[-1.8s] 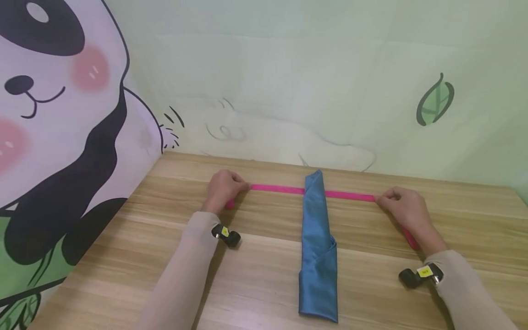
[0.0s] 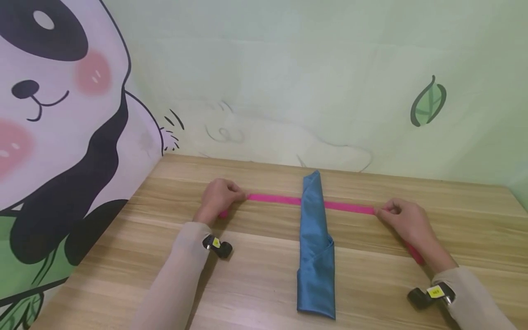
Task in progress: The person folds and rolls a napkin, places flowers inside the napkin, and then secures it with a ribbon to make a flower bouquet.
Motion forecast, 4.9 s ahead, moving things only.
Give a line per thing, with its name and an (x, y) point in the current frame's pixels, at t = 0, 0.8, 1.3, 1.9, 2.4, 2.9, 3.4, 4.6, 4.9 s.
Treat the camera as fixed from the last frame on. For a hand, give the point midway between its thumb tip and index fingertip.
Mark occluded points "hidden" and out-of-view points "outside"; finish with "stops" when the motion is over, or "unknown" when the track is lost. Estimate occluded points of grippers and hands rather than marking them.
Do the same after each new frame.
pink satin ribbon: (313, 203) (313, 209) (313, 212) (313, 215) stops
left hand: (243, 193) (243, 198) (241, 202) (239, 206) (235, 208) (234, 210) (238, 206) (241, 201) (242, 201)
right hand: (367, 208) (369, 215) (369, 218) (368, 220) (367, 220) (367, 221) (370, 219) (394, 197) (389, 193)

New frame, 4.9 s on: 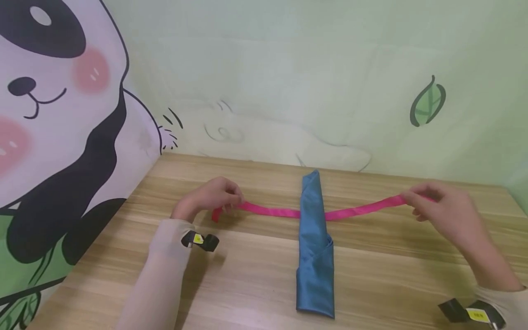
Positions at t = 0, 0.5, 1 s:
pink satin ribbon: (313, 215) (313, 216) (300, 215)
right hand: (388, 193) (353, 196) (316, 199)

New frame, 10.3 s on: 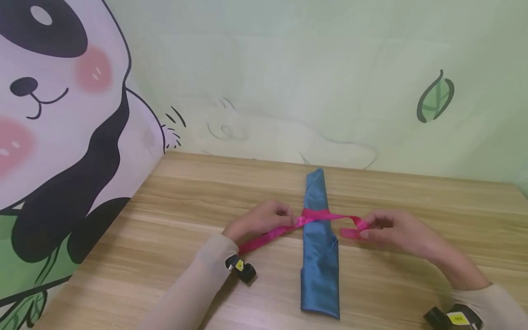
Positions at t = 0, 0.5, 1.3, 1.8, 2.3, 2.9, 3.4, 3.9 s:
right hand: (350, 230) (336, 223) (332, 223) (326, 223) (324, 223) (321, 222) (322, 218) (327, 217)

